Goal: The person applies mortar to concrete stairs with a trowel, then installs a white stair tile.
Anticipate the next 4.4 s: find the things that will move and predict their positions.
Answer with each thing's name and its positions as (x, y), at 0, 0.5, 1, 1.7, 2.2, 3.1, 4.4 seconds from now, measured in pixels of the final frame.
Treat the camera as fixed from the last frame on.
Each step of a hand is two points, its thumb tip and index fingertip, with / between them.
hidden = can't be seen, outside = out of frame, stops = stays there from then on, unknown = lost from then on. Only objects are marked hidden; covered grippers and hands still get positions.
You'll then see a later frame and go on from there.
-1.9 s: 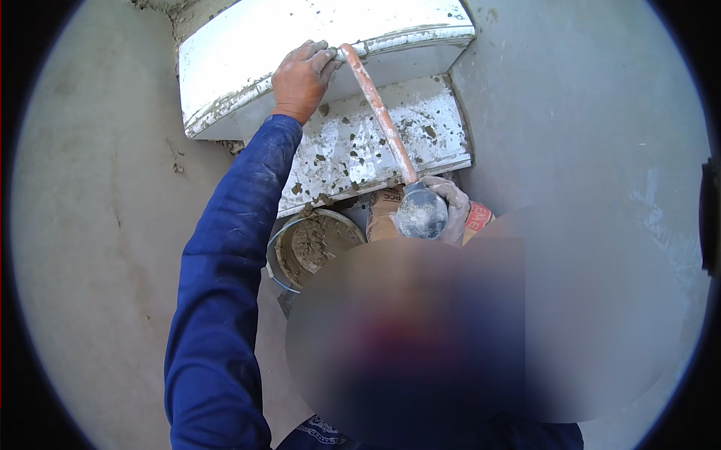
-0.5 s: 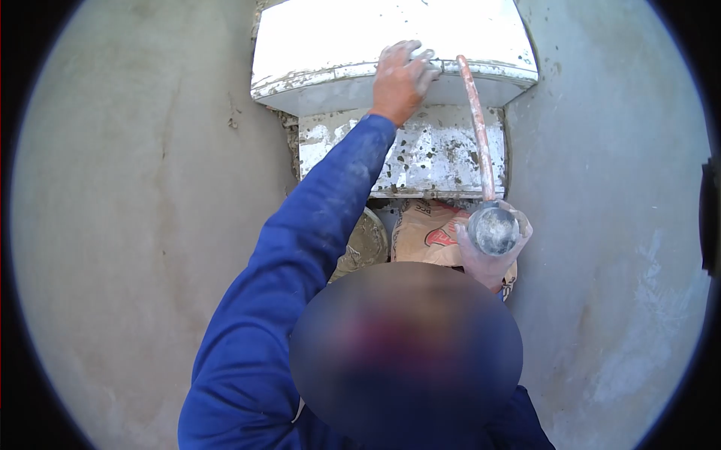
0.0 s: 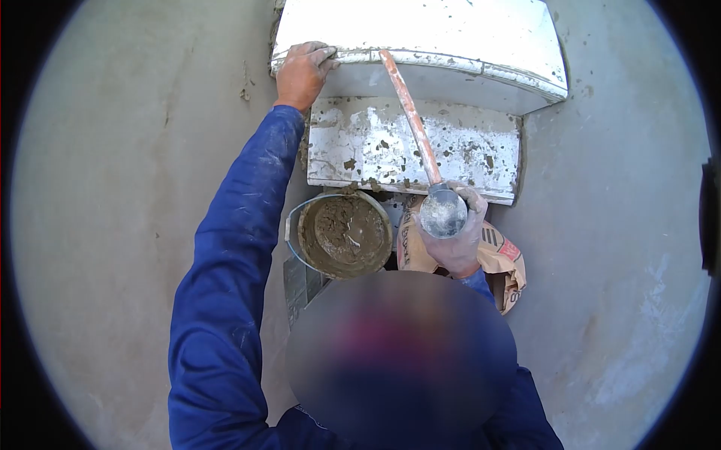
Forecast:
rubber mallet with wooden handle: (434, 174) (425, 176) (432, 177) (466, 184) (469, 181) (516, 188) (553, 193)
left hand: (335, 62)/(330, 51) (337, 62)/(333, 53) (374, 60)/(371, 50) (376, 61)/(372, 51) (430, 62)/(426, 53) (434, 64)/(431, 55) (492, 75)/(490, 66)
right hand: (416, 218)/(455, 189) (408, 219)/(446, 191) (411, 218)/(455, 194) (439, 222)/(487, 202) (440, 224)/(488, 201) (483, 224)/(531, 210) (522, 222)/(563, 216)

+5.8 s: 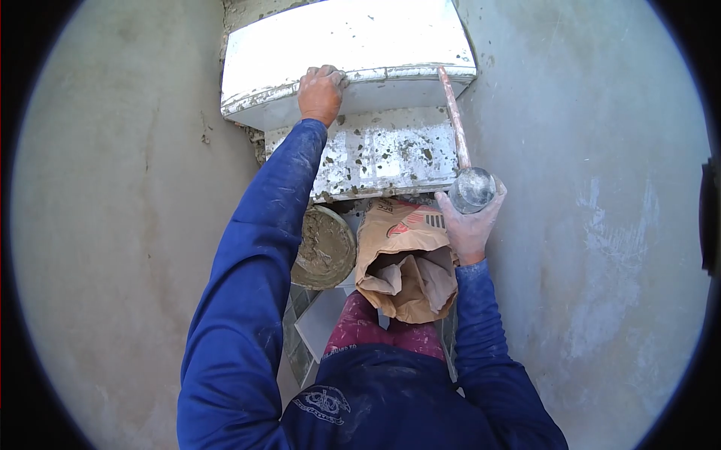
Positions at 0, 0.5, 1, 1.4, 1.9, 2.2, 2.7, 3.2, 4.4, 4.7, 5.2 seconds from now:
rubber mallet with wooden handle: (464, 160) (461, 160) (357, 166) (292, 272) (274, 277) (273, 217) (289, 186) (287, 195) (274, 192) stops
brown paper cement bag: (406, 262) (406, 262) (406, 262) (406, 262) (406, 262) (406, 262) (408, 263) (408, 270) (377, 227) (360, 201) (349, 181)
left hand: (346, 81)/(340, 78) (351, 111)/(335, 95) (316, 348)/(317, 349) (294, 324)/(280, 311) (289, 298)/(292, 298) (285, 228)/(285, 236) (295, 208)/(290, 206) (314, 232)/(302, 223) (216, 279)/(225, 266) (215, 244)/(221, 227) (226, 228)/(233, 211)
right hand: (441, 195)/(484, 174) (442, 194)/(487, 173) (361, 212)/(400, 163) (317, 284)/(338, 218) (358, 275)/(371, 256) (422, 305)/(434, 291) (411, 288)/(428, 271) (399, 315)/(419, 281) (540, 227)/(530, 205) (488, 189)/(482, 169) (437, 159)/(440, 153)

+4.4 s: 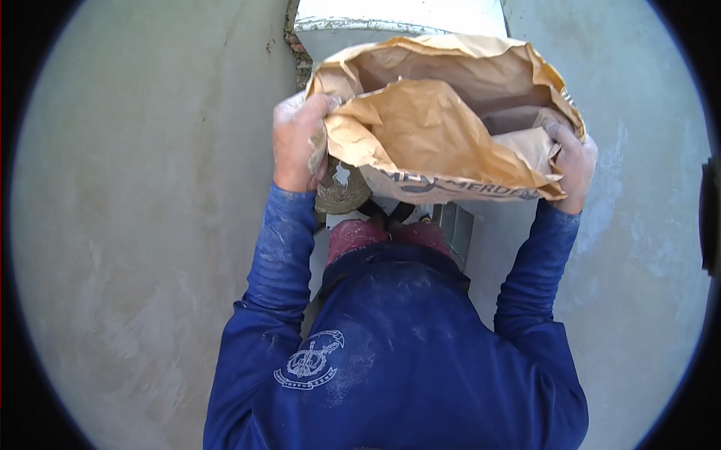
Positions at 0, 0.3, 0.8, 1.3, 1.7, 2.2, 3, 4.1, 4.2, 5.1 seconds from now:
brown paper cement bag: (439, 121) (423, 108) (411, 97) (416, 98) (414, 99) (413, 90) (426, 103) (426, 103) (426, 103) (410, 88)
left hand: (331, 103)/(342, 96) (322, 89)/(329, 80) (321, 89)/(327, 81) (331, 91)/(338, 85) (333, 102)/(335, 94) (340, 96)/(338, 84) (316, 139)/(327, 136) (317, 198)/(321, 198) (316, 197)/(321, 197) (310, 209)/(313, 210)
right hand: (552, 125)/(545, 118) (521, 107)/(517, 99) (490, 86)/(488, 88) (498, 84)/(514, 76) (415, 87)/(417, 82) (395, 83)/(390, 82) (403, 80)/(407, 68) (405, 70)/(407, 66) (406, 70)/(407, 66) (485, 45)/(485, 37)

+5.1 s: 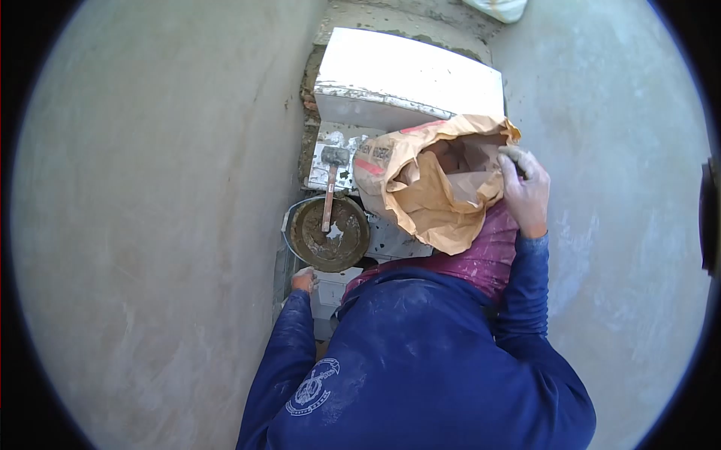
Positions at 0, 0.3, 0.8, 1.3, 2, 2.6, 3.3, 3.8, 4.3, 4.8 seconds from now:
brown paper cement bag: (434, 180) (437, 176) (448, 170) (425, 189) stops
orange clay brick: hidden hidden hidden hidden (450, 147) (419, 113) (389, 21) (373, 25) (368, 19) (407, 26)
left hand: (311, 267)/(313, 267) (313, 239)/(315, 237) (418, 152)/(391, 122) (333, 185)/(338, 185) (349, 175)/(355, 168) (394, 95)/(379, 73) outside (177, 4)/outside outside outside
right hand: (504, 159)/(505, 150) (511, 139)/(528, 123) (508, 139)/(516, 125) (426, 154)/(431, 154) (443, 156)/(464, 132) (444, 157)/(437, 75) (389, 28)/(379, 11) (367, 27)/(361, 18) (364, 20)/(360, 7) (407, 34)/(398, 17)

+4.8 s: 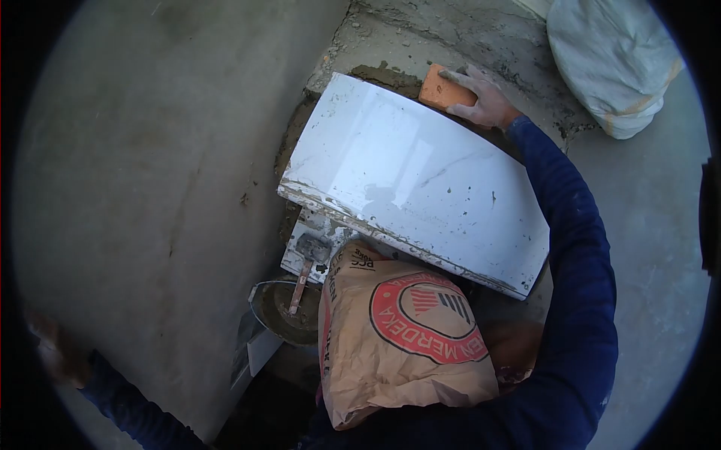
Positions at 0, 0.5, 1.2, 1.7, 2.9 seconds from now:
orange clay brick: (455, 94) (405, 73) (358, 62) stops
right hand: (452, 109)/(446, 71) (402, 83)/(398, 56) (345, 67)/(348, 43) (350, 67)/(356, 39) (356, 53)/(365, 38)

